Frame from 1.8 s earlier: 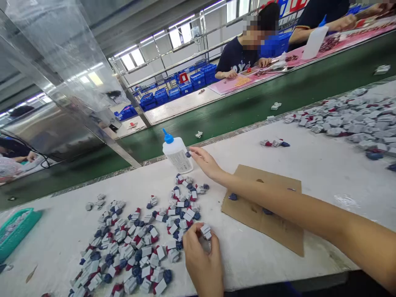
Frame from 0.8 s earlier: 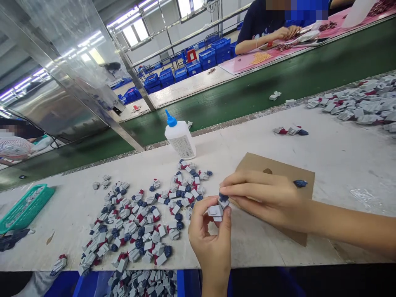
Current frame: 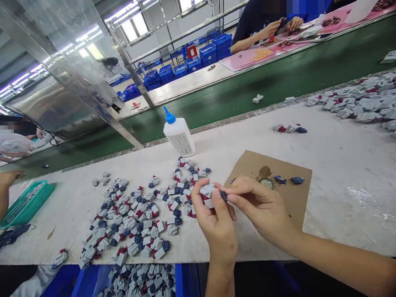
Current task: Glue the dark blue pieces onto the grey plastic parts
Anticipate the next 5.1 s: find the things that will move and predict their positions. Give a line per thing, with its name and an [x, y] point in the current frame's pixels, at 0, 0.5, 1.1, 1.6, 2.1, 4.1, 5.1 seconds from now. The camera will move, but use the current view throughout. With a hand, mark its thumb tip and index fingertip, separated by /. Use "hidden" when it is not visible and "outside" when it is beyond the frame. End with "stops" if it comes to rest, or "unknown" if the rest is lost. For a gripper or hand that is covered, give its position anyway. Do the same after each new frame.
white glue bottle with blue nozzle: [179, 135] [179, 135] [175, 133] [237, 136] outside [333, 176] [263, 112]
grey plastic part: [208, 192] [182, 196] hidden hidden hidden hidden hidden
dark blue plastic piece: [223, 196] [194, 201] hidden hidden hidden hidden hidden
grey plastic part: [186, 119] [186, 119] [186, 119] [187, 133] [188, 142] hidden hidden
grey plastic part: [257, 98] [257, 98] [257, 98] [257, 98] [257, 98] [193, 116] [189, 113]
left hand: [205, 188]/[200, 182] [181, 196]/[182, 188] [203, 205]/[197, 184] [158, 130]/[155, 128] [192, 140]/[193, 146] [199, 122]/[190, 120] [184, 122]/[180, 129]
right hand: [236, 192]/[232, 195] [225, 139]/[220, 151] [171, 147]/[180, 128] unknown

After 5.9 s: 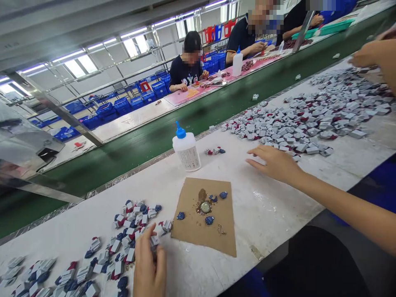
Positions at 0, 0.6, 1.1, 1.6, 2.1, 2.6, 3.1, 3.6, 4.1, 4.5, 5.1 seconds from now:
grey plastic part: [167, 226] [167, 226] [167, 226] [167, 226] [167, 226] [167, 226] [167, 226] [167, 226] [155, 216] [145, 208] hidden
grey plastic part: [153, 241] [175, 241] [180, 237] [176, 244] [176, 246] [178, 251] [180, 256] [118, 289] hidden hidden hidden
dark blue plastic piece: hidden [228, 154] [209, 202] [207, 205] [200, 206] [186, 239] [188, 249] [141, 275] hidden hidden hidden
left hand: [158, 244]/[156, 222] [174, 236]/[175, 222] [184, 241]/[178, 227] [181, 246]/[176, 235] [181, 247]/[174, 238] [183, 255]/[175, 245] [189, 261]/[177, 254] [135, 291]/[125, 274] [154, 270]/[138, 243] [147, 246]/[144, 226] [100, 184]/[90, 178]
right hand: [247, 159]/[247, 153] [229, 158]/[225, 156] [209, 207]/[210, 204] [207, 211]/[207, 206] [198, 210]/[202, 209] [182, 248]/[190, 242] [185, 265]/[194, 252] [150, 229]/[158, 226] [156, 237]/[158, 233] [150, 221]/[150, 213] unknown

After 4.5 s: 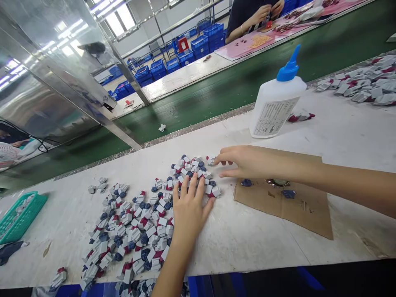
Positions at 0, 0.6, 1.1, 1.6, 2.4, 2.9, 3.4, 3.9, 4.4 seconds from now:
grey plastic part: [162, 128] [162, 128] [160, 123] [236, 91] [239, 166] [253, 181] [255, 181] [256, 185] [260, 190]
dark blue plastic piece: hidden hidden hidden outside [357, 132] [303, 167] [288, 174] [274, 180] [273, 192]
left hand: [211, 196]/[205, 178] [159, 132]/[148, 126] [154, 130]/[146, 123] [190, 119]/[191, 116] [235, 172]/[224, 164] [251, 179]/[239, 178] [260, 187]/[248, 178] [265, 191]/[254, 184] [268, 198]/[255, 191]

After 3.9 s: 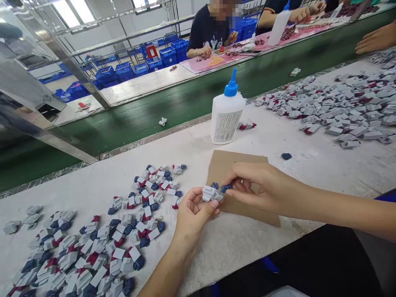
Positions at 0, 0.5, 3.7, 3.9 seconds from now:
dark blue plastic piece: [225, 188] [226, 198] hidden hidden
right hand: [231, 191]/[225, 190] [223, 203]/[226, 202] unknown

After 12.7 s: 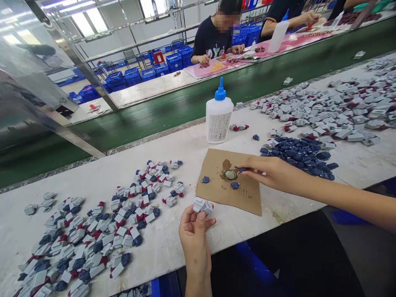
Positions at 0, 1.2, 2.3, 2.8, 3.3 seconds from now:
grey plastic part: [202, 206] [218, 196] hidden hidden hidden
dark blue plastic piece: [243, 170] [227, 191] hidden hidden hidden
grey and red plastic part: [243, 127] [243, 127] [243, 127] [239, 123] [253, 141]
left hand: [203, 209]/[199, 204] [222, 200]/[215, 198] unknown
right hand: [246, 173]/[236, 169] [232, 193]/[231, 195] [233, 104]/[234, 99] [236, 126]/[234, 123] [254, 147]/[246, 142]

